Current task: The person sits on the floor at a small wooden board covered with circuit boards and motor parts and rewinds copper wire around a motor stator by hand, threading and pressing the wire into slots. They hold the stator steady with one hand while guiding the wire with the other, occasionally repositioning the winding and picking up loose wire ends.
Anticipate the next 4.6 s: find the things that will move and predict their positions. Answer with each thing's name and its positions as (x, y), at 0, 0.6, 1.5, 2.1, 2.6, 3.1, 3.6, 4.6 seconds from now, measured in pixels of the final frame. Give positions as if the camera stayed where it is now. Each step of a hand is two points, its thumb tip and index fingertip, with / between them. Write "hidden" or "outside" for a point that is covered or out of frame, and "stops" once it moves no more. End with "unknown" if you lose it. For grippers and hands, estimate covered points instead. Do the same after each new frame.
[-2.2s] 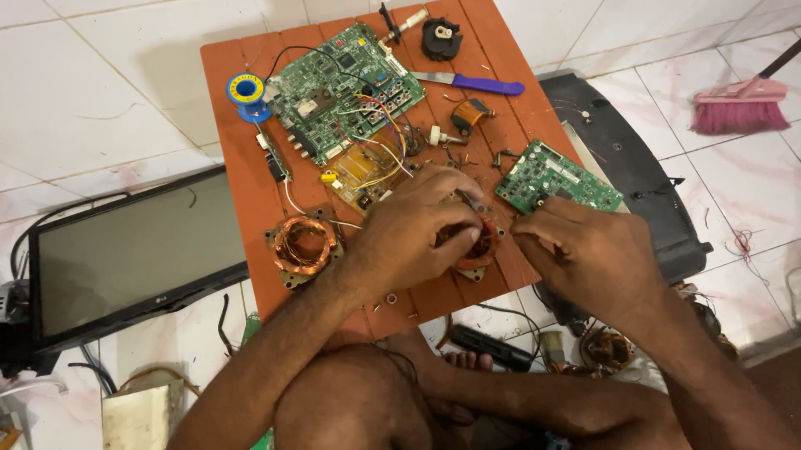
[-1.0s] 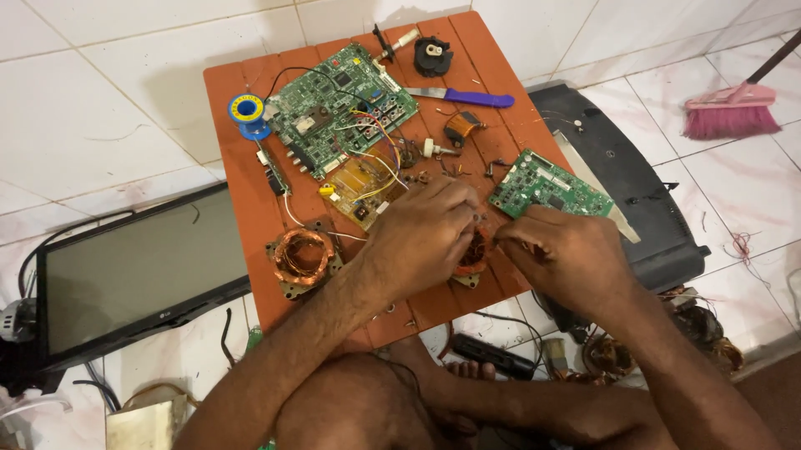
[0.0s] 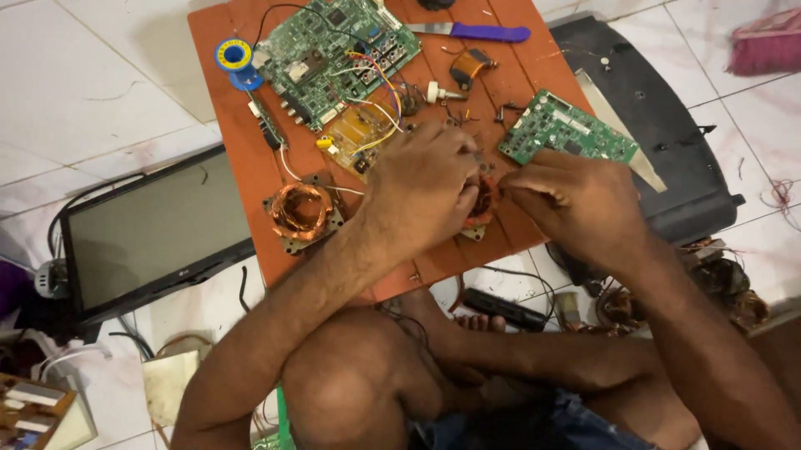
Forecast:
thin copper wire strand: (494, 186) (494, 192) (499, 187) (502, 191) (506, 190) (509, 192) (506, 187) (489, 169)
left hand: (472, 187)/(462, 184) (474, 198)/(463, 198) (476, 187)/(465, 192) (480, 200)/(470, 192) (479, 192)/(471, 192) (473, 186)/(475, 189) (482, 189)/(479, 188) (479, 169)/(480, 167)
right hand: (516, 187)/(510, 190) (515, 206)/(505, 197) (517, 197)/(507, 194) (522, 191)/(514, 186) (529, 196)/(522, 187) (537, 197)/(523, 189) (532, 200)/(519, 193) (510, 184)/(505, 166)

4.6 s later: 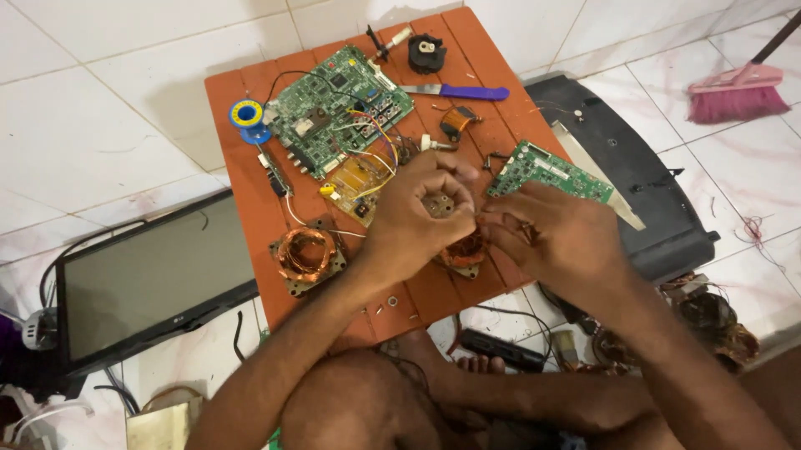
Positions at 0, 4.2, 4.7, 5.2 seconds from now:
left hand: (468, 215)/(468, 213) (490, 268)/(472, 200) (469, 268)/(478, 195) (471, 267)/(469, 204)

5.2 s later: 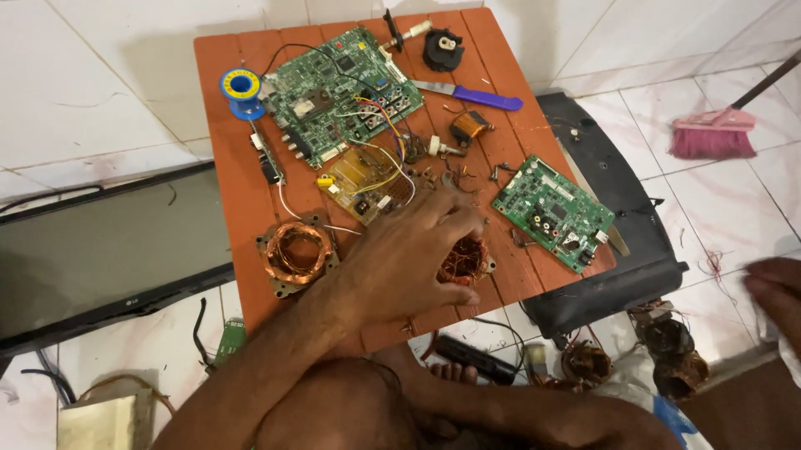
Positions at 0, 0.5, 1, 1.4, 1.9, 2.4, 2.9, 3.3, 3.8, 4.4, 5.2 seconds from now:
copper-wound motor stator: (461, 260) (459, 249) (458, 251) (479, 255) (491, 262) (483, 260) (479, 262) (466, 259) (455, 254) (448, 257) (453, 260)
thin copper wire strand: hidden (503, 248) (492, 237) (508, 251) (528, 265) (506, 277) (513, 278) (527, 260) (488, 256) stops
left hand: (469, 298)/(475, 230) (467, 272)/(470, 252) (491, 266)/(480, 240) (511, 274)/(502, 242) (486, 275)/(493, 268) (475, 283)/(482, 273) (481, 276)/(481, 270) (461, 248)/(462, 241) (457, 254)/(456, 250) (443, 249)/(446, 237) (453, 252)/(454, 249)
right hand: (728, 283)/(722, 267) (532, 263)/(524, 250) (514, 241)/(511, 238) (519, 258)/(516, 253) (550, 277)/(553, 270) (527, 287)/(541, 285) (532, 293)/(537, 286) (544, 271)/(542, 271) (512, 271)/(503, 258) stops

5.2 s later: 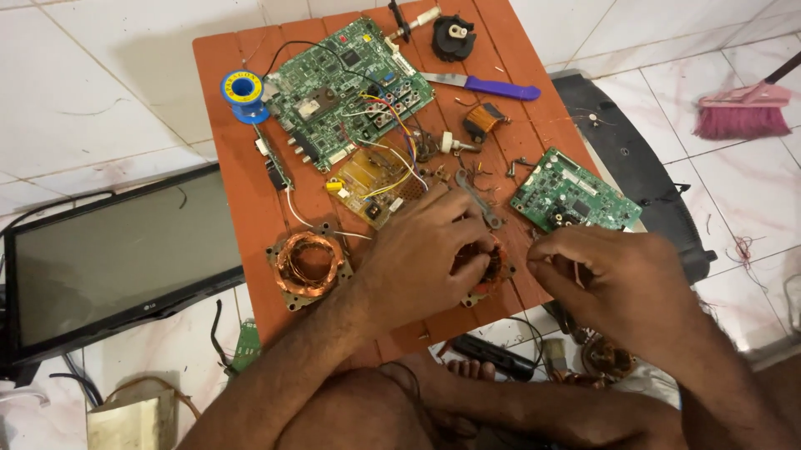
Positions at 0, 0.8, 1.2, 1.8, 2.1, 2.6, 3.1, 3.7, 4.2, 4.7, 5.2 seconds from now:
copper-wound motor stator: (478, 266) (479, 265) (487, 270) (501, 271) (496, 273) (483, 273) (480, 270) (503, 277) (496, 273) (485, 272) (478, 267)
thin copper wire strand: (521, 261) (532, 265) (533, 286) (520, 289) (519, 288) (510, 283) (507, 281) (523, 266) (529, 269) (532, 281) (523, 278)
left hand: (479, 258)/(479, 253) (484, 258)/(484, 255) (488, 266)/(493, 260) (502, 302)/(525, 236) (504, 308)/(522, 238) (483, 260)/(489, 253) (485, 265)/(485, 260) (514, 265)/(517, 260) (492, 256)/(495, 253) (486, 256)/(485, 253) (483, 252)/(475, 249)
right hand: (545, 272)/(538, 263) (559, 272)/(553, 269) (548, 292)/(545, 290) (535, 299)/(532, 298) (531, 296)/(528, 296) (518, 293)/(514, 289) (527, 291)/(518, 292) (527, 282)/(526, 274) (542, 277)/(540, 275) (548, 284)/(541, 280) (542, 279)/(533, 275)

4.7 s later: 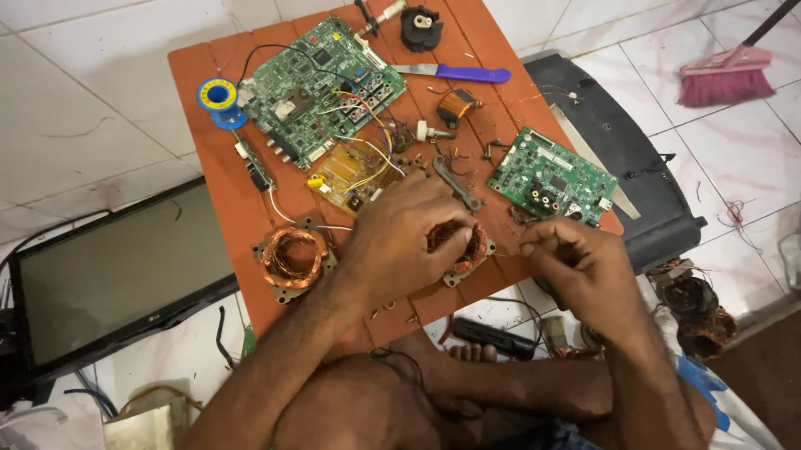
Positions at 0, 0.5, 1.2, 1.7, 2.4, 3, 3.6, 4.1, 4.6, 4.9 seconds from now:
thin copper wire strand: (509, 254) (502, 252) (501, 249) (496, 250) (487, 250) (485, 254) (472, 221) (425, 189) (448, 120) (389, 124)
left hand: (461, 233)/(460, 231) (459, 230)/(452, 229) (455, 235)/(455, 230) (453, 234)/(454, 232) (452, 231)/(450, 229) (458, 238)/(454, 230) (448, 199)/(447, 204) (407, 170)/(415, 159) (445, 189)/(455, 180) (362, 133)/(377, 115)
right hand: (528, 257)/(521, 254) (522, 253)/(513, 250) (526, 250)/(513, 246) (512, 248)/(507, 247) (499, 249)/(496, 242) (489, 255)/(498, 251) (508, 242)/(509, 228) (457, 155)/(452, 164) outside/(428, 1) (407, 125)/(399, 129)

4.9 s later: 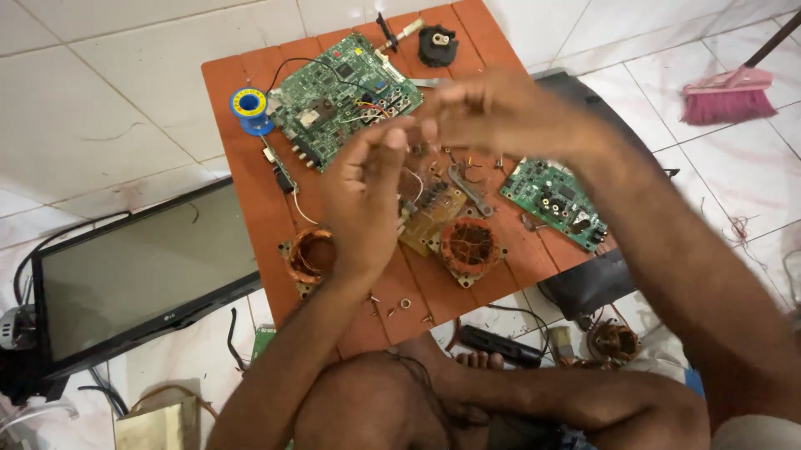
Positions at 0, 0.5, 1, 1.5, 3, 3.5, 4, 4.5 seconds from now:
thin copper wire strand: (421, 135) (433, 139) (453, 152) (479, 236) (478, 221) (454, 208) (464, 205) (497, 217)
left hand: (399, 142)/(411, 127) (476, 204)/(420, 126) (471, 222)/(469, 221) (460, 212)/(457, 223) (443, 188)/(450, 197) (408, 162)/(419, 171) (447, 178)/(451, 181) (502, 282)/(463, 220)
right hand: (436, 137)/(427, 140) (446, 118)/(437, 131) (473, 103)/(451, 112) (502, 276)/(499, 263) (530, 244)/(523, 252) (530, 236)/(522, 235) (476, 210)/(463, 228) (509, 200)/(501, 224)

